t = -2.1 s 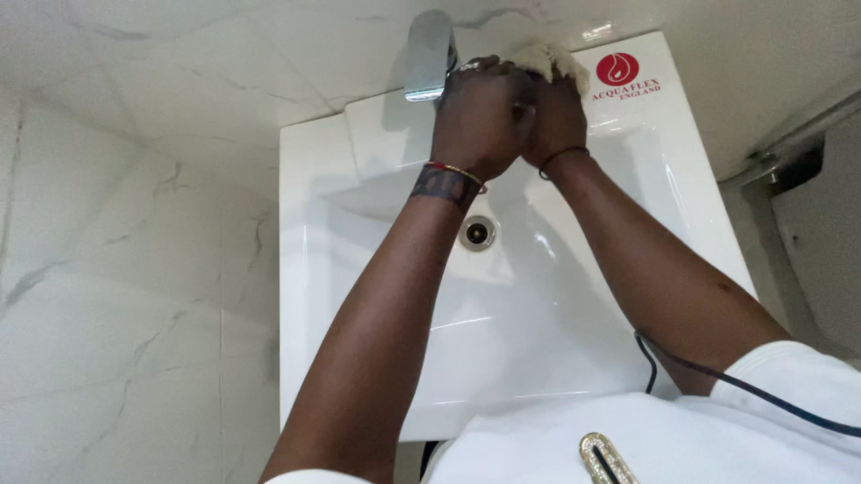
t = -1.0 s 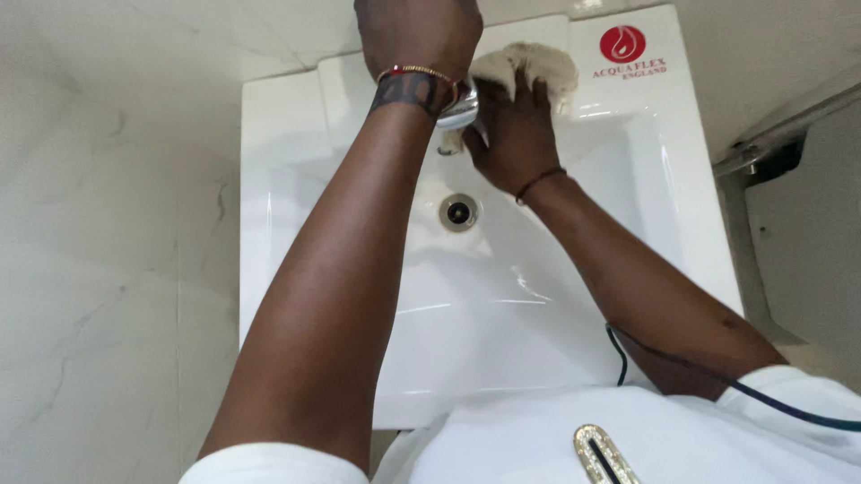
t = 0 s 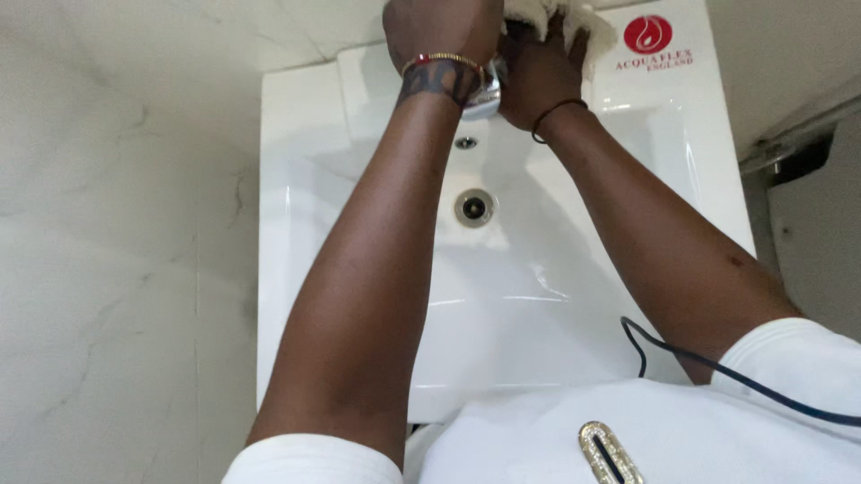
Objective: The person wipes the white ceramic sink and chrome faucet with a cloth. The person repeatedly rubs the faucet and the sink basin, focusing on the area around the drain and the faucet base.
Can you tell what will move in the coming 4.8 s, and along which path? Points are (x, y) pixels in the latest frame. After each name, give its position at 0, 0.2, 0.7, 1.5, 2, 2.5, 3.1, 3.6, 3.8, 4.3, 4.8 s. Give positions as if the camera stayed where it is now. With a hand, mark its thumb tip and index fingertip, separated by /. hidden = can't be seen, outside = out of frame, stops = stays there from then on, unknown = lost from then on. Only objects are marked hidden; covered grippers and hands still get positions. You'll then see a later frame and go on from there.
beige cleaning cloth: (549, 19) (551, 49) (561, 51) (564, 73) (550, 56) (557, 36) (552, 86) (548, 38) (545, 58) (550, 44) (544, 64)
right hand: (483, 86)/(494, 34) (501, 108)/(498, 62) (509, 109)/(511, 67) (501, 134)/(501, 97) (507, 123)/(505, 82) (507, 92)/(509, 56) (510, 152)/(505, 109) (493, 95)/(491, 57) (502, 127)/(497, 87) (504, 107)/(497, 71) (508, 132)/(503, 92)

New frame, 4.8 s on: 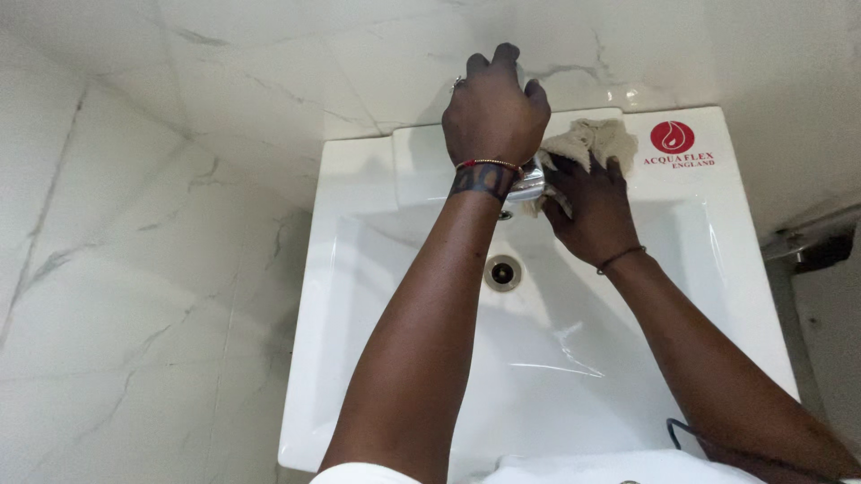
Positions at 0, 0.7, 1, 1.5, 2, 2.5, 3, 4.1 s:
beige cleaning cloth: (585, 148) (590, 130) (591, 152) (595, 132) (594, 150) (599, 147) (588, 148) (585, 137)
left hand: (532, 87)/(511, 55) (538, 86)/(513, 54) (538, 89)/(513, 55) (541, 101)/(531, 85) (540, 101)/(528, 89) (541, 97)/(529, 87) (542, 100)/(526, 88) (539, 103)/(525, 93)
right hand: (547, 204)/(544, 168) (531, 191)/(543, 135) (537, 210)/(544, 163) (529, 193)/(539, 142) (542, 202)/(546, 157) (547, 206)/(547, 161) (520, 207)/(537, 151) (528, 189)/(537, 144)

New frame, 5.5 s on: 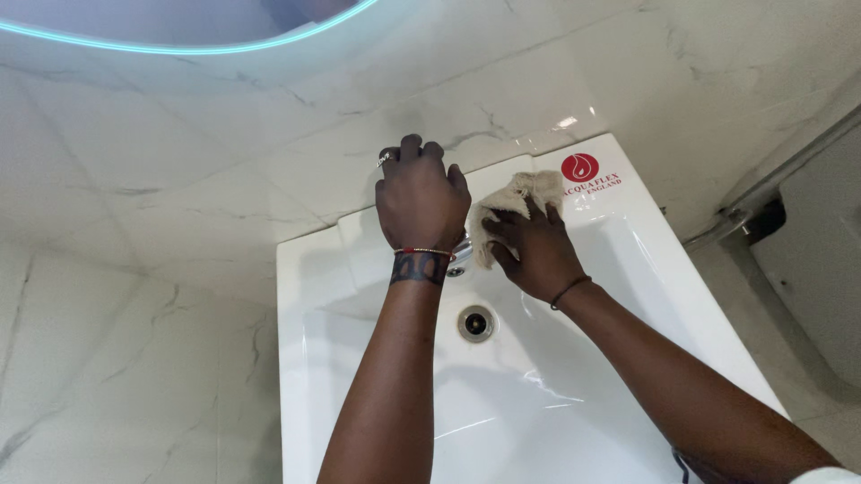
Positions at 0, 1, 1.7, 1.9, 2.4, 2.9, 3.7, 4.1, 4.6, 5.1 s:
beige cleaning cloth: (518, 204) (523, 193) (528, 200) (525, 181) (532, 202) (513, 176) (506, 181) (508, 202) (510, 181) (512, 208)
right hand: (496, 251)/(488, 225) (505, 232)/(494, 210) (513, 242)/(503, 214) (502, 219)/(494, 194) (510, 246)/(501, 215) (479, 222)/(471, 194) (467, 232)/(459, 205) (484, 260)/(471, 229) (473, 230)/(466, 211) (496, 261)/(486, 229)

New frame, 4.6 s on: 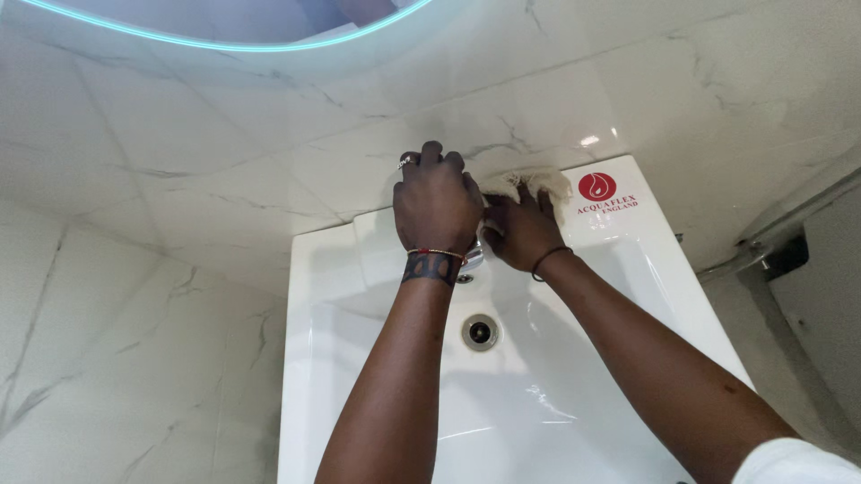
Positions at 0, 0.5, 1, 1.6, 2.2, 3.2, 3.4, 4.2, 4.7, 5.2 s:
beige cleaning cloth: (527, 190) (528, 216) (526, 185) (527, 229) (535, 194) (526, 209) (521, 221) (520, 219) (519, 190) (521, 213)
right hand: (487, 235)/(481, 216) (508, 267)/(500, 234) (499, 226)/(493, 199) (503, 276)/(499, 243) (500, 246)/(488, 216) (496, 263)/(489, 230) (491, 274)/(485, 243) (498, 272)/(486, 242) (487, 235)/(480, 215) (496, 261)/(486, 238)

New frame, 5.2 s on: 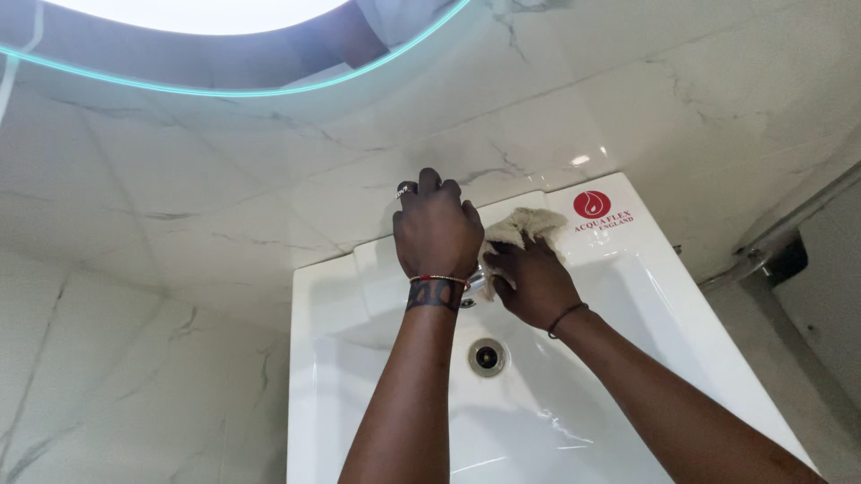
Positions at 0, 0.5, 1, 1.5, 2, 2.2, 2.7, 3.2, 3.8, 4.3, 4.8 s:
beige cleaning cloth: (521, 233) (516, 215) (516, 231) (519, 234) (520, 212) (518, 210) (532, 238) (525, 218) (528, 215) (534, 249) (521, 206)
right hand: (499, 282)/(488, 259) (486, 262)/(479, 238) (492, 273)/(482, 249) (505, 279)/(495, 253) (500, 251)/(491, 230) (498, 251)/(492, 226) (517, 283)/(508, 256) (504, 264)/(494, 235) (504, 255)/(490, 236) (525, 294)/(512, 265) (494, 246)/(485, 220)

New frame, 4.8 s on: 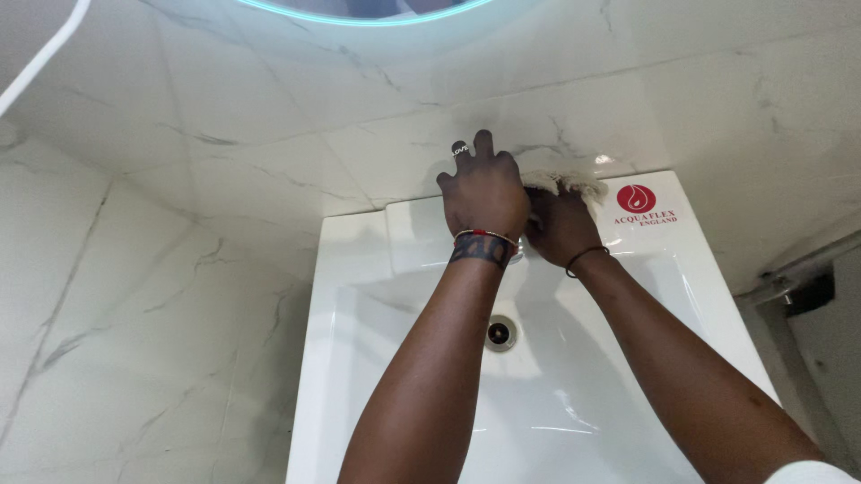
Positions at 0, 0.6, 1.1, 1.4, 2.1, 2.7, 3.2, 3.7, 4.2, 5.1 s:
beige cleaning cloth: (560, 188) (567, 222) (563, 197) (566, 235) (565, 204) (563, 191) (566, 223) (564, 192) (562, 220) (558, 219)
right hand: (525, 225)/(520, 197) (547, 268)/(537, 239) (537, 247)/(529, 218) (544, 283)/(539, 257) (528, 259)/(521, 219) (518, 243)/(520, 204) (536, 275)/(528, 239) (517, 246)/(519, 206) (532, 267)/(528, 232) (528, 269)/(522, 232)

